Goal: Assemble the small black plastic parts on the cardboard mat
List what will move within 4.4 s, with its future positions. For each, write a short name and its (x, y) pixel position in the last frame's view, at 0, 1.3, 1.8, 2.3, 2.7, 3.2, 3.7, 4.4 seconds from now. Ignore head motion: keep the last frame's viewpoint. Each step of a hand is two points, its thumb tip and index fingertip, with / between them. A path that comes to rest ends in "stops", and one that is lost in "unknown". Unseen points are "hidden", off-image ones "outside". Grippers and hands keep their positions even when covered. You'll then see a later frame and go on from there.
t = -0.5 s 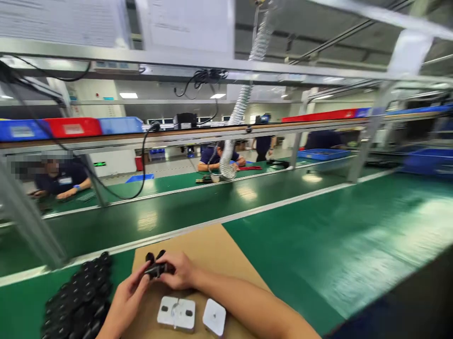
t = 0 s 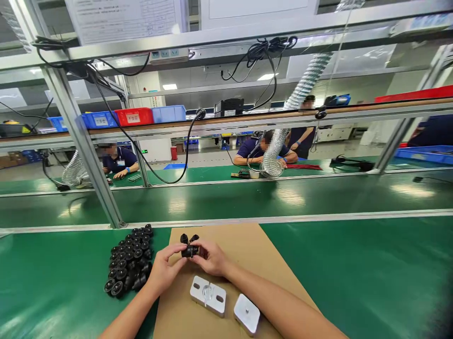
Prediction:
small black plastic knob: (196, 250) (198, 241) (206, 238) (202, 237) (201, 244) (194, 251) (192, 254) (191, 254)
left hand: (185, 257)/(188, 248) (163, 238)/(165, 228) (152, 239)/(155, 231) (156, 241)/(156, 239) (184, 258)/(184, 246) (186, 260)/(189, 244) stops
right hand: (192, 260)/(189, 249) (199, 236)/(199, 239) (202, 238)/(204, 239) (201, 240)/(201, 237) (199, 250)/(198, 243) (193, 259)/(188, 248) (194, 260)/(186, 252) (193, 260)/(186, 252)

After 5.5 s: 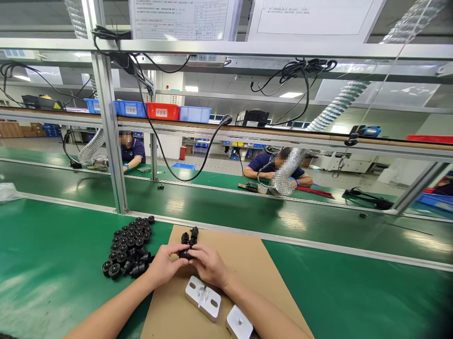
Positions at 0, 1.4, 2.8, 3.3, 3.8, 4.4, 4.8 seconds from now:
small black plastic knob: (191, 255) (194, 256) (193, 254) (206, 239) (215, 233) (212, 235) (208, 236)
round black plastic part: (183, 254) (187, 257) (184, 253) (194, 255) stops
round black plastic part: (151, 219) (151, 219) (151, 219) (151, 219) (159, 221) (168, 222) (180, 244)
left hand: (186, 259)/(191, 247) (182, 263)/(193, 244) (180, 260)/(190, 244) (176, 238)/(182, 228) (183, 216)/(179, 212) (170, 226)/(171, 222) (185, 249)/(189, 240)
right hand: (194, 259)/(188, 253) (192, 263)/(187, 252) (192, 257)/(189, 252) (208, 233)/(206, 239) (218, 226)/(216, 232) (214, 229)/(213, 234) (212, 232)/(207, 232)

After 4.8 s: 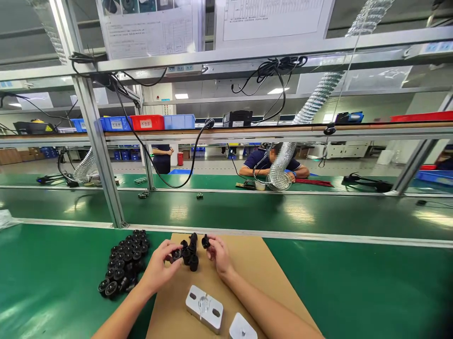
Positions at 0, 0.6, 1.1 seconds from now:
small black plastic knob: (206, 242) (196, 256) (193, 257)
round black plastic part: (176, 254) (184, 258) (184, 257)
right hand: (209, 238)/(205, 238) (195, 260)/(191, 251) (195, 264)/(189, 253)

